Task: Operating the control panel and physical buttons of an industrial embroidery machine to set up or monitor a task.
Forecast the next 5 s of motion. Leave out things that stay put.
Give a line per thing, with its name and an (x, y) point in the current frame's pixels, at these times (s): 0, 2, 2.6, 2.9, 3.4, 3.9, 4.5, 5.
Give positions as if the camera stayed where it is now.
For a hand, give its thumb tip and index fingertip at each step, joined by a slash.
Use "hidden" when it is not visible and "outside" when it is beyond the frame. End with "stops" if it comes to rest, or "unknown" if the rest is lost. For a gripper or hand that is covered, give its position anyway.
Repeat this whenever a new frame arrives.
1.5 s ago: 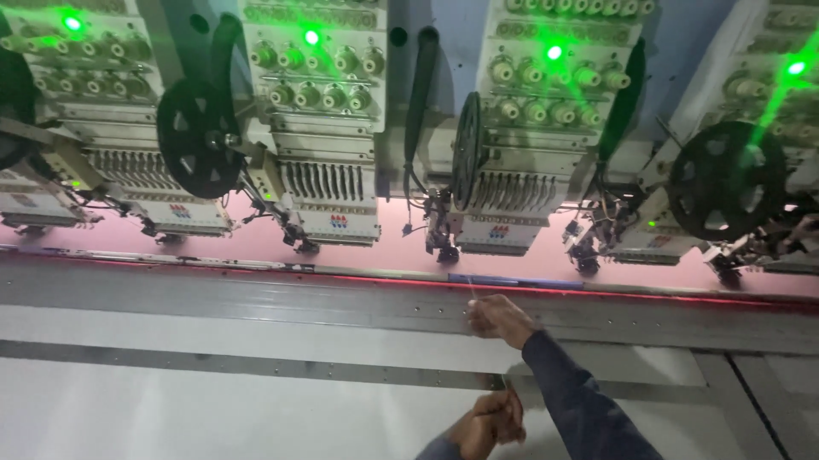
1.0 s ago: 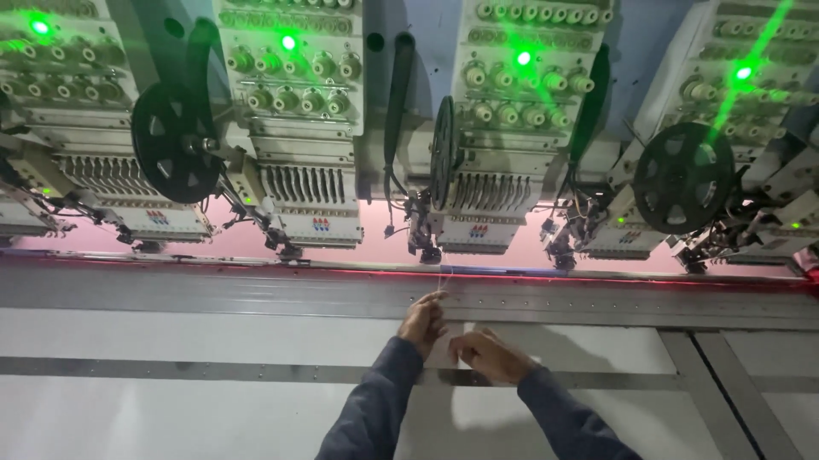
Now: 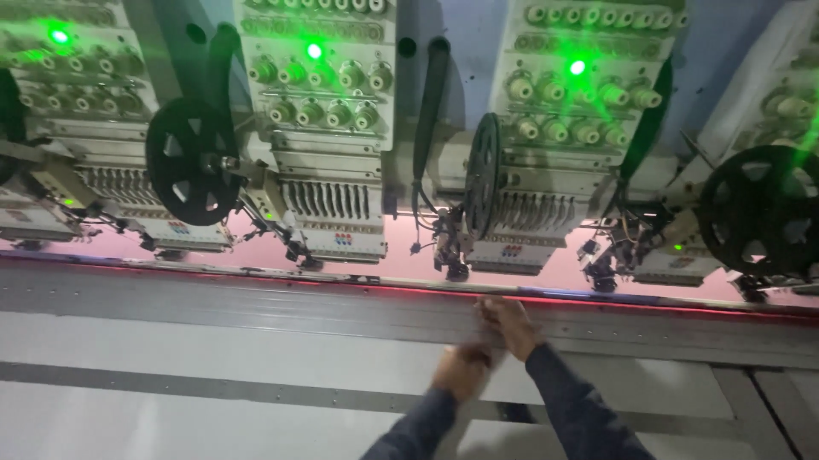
white thread scraps: (484, 322) (370, 323) (352, 325) (368, 312) (369, 328) (333, 333) (431, 340) (441, 323)
left hand: (476, 361)/(487, 361) (367, 343)/(373, 341) (351, 340)/(360, 337) (347, 319)/(360, 316) (363, 350)/(375, 341) (322, 303)/(334, 304) (420, 345)/(426, 348) (418, 320)/(431, 324)
right hand: (486, 305)/(478, 298) (375, 262)/(386, 270) (387, 263)/(390, 253) (389, 305)/(399, 290) (369, 315)/(370, 310) (345, 342)/(334, 345) (450, 340)/(446, 351) (487, 327)/(484, 333)

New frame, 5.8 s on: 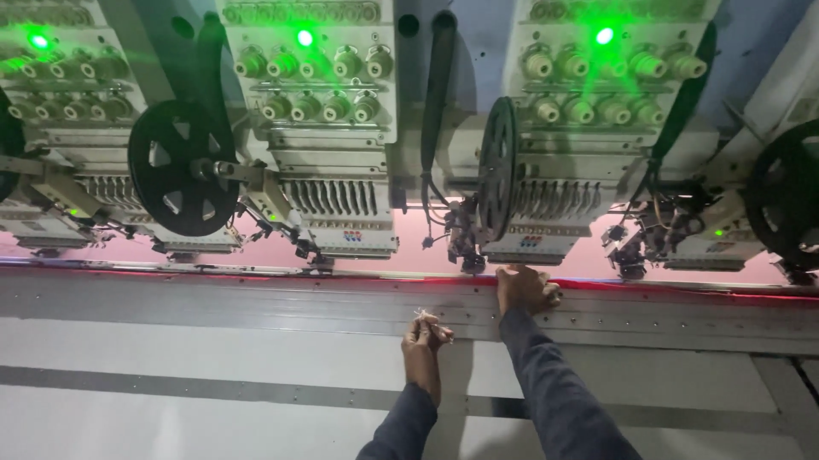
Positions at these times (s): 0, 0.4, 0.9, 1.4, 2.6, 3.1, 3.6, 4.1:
white thread scraps: (427, 318) (435, 325) (489, 376) outside hidden hidden hidden hidden
left hand: (422, 320)/(436, 322) (434, 321)/(447, 326) (488, 391)/(506, 378) outside/(571, 453) unknown
right hand: (502, 270)/(508, 269) (510, 284)/(507, 285) (540, 340)/(531, 338) outside unknown

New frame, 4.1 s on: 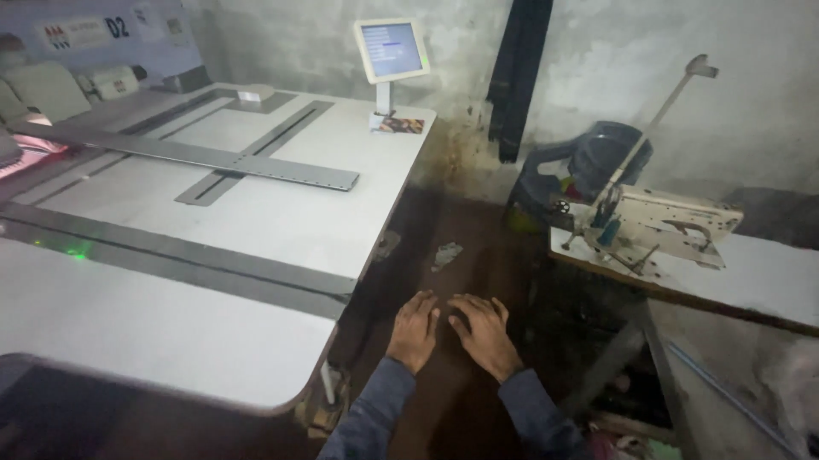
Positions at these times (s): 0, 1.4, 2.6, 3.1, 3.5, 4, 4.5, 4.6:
left hand: (435, 312)/(436, 300) (433, 106)/(423, 101) (373, 88)/(357, 84) (381, 81)/(368, 77) (377, 87)/(366, 78) (366, 91)/(358, 84) stops
right hand: (452, 320)/(447, 307) (440, 99)/(436, 96) (411, 62)/(405, 59) (427, 74)/(422, 72) (424, 72)/(417, 69) (425, 75)/(420, 72) (417, 74)/(411, 70) (416, 74)/(410, 70)

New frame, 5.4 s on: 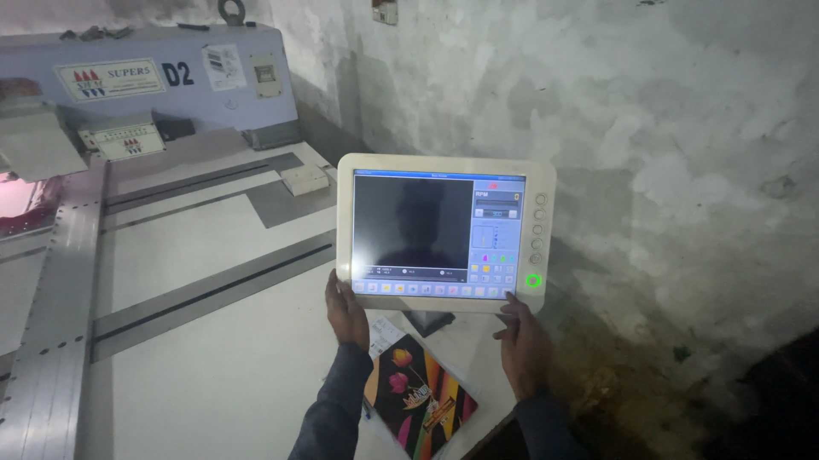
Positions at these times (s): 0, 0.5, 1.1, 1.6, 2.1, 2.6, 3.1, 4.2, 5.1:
printed paper sheets: (383, 336) (383, 336) (383, 336) (383, 336) (372, 338) (358, 370) (368, 331) (337, 332) (328, 317)
blue pen: (366, 409) (366, 409) (366, 409) (366, 409) (360, 359) hidden hidden hidden hidden
left hand: (340, 283)/(333, 271) (344, 290)/(331, 272) (346, 351)/(334, 342) (345, 380)/(330, 370) (354, 359)/(350, 360) (353, 331)/(356, 333) (372, 313)/(383, 304) (322, 330)/(336, 322) (305, 317)/(315, 309)
right hand: (511, 319)/(507, 297) (485, 291)/(472, 272) (449, 314)/(436, 305) (388, 421)/(399, 391) (365, 405)/(364, 366) (392, 384)/(394, 354) (392, 354)/(408, 334) (471, 270)/(466, 254) (456, 305)/(452, 286)

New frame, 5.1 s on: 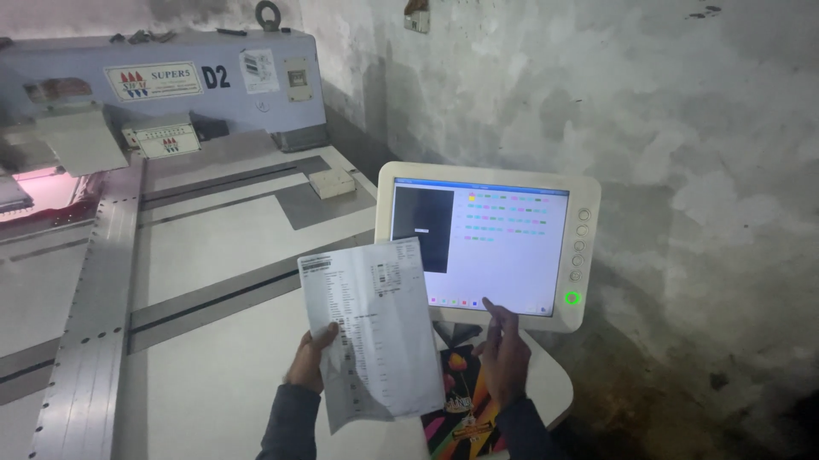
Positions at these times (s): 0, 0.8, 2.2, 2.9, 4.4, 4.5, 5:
printed paper sheets: (372, 332) (398, 339) (401, 333) (395, 333) (397, 339) (395, 342) (389, 346)
left hand: (338, 326)/(347, 318) (363, 327)/(376, 324) (364, 319)/(376, 318) (359, 323)/(364, 319) (368, 322)/(373, 307) (372, 326)/(378, 308) (348, 340)/(356, 333)
right hand: (493, 323)/(489, 303) (542, 335)/(538, 316) (490, 323)/(486, 313) (492, 337)/(489, 332) (414, 356)/(440, 362) (406, 360)/(436, 363) (447, 340)/(442, 336)

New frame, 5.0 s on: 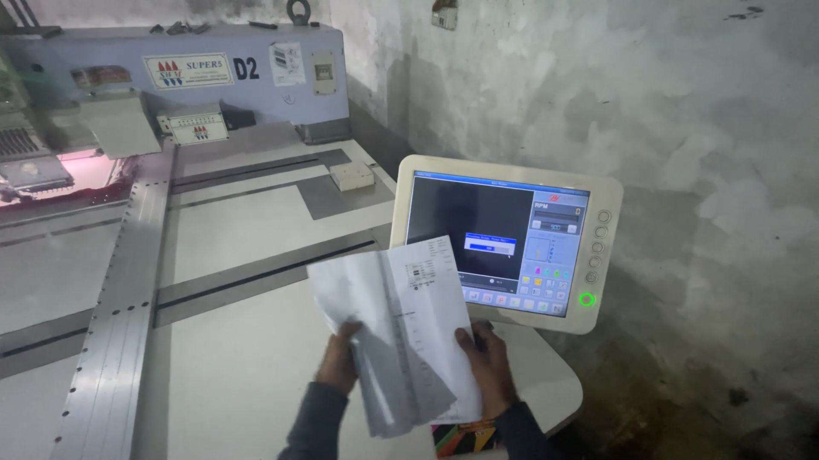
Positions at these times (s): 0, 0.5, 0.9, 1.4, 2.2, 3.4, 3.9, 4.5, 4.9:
printed paper sheets: (399, 335) (390, 335) (388, 335) (392, 332) (391, 356) (414, 360) (435, 375) (411, 374) (429, 383)
blue pen: hidden (490, 345) (502, 345) (502, 349) (452, 362) hidden hidden hidden hidden
left hand: (360, 327)/(367, 321) (326, 313)/(333, 320) (307, 304)/(317, 309) (308, 307)/(318, 313) (364, 320)/(369, 327) (408, 328)/(410, 332) (408, 333)/(424, 333) (420, 342)/(423, 342) (419, 365)/(419, 359)
right hand: (457, 332)/(452, 328) (473, 332)/(465, 324) (484, 332)/(479, 328) (484, 337)/(479, 332) (430, 356)/(437, 346) (451, 363)/(445, 363) (471, 367)/(459, 364) (427, 385)/(440, 359) (456, 385)/(451, 374)

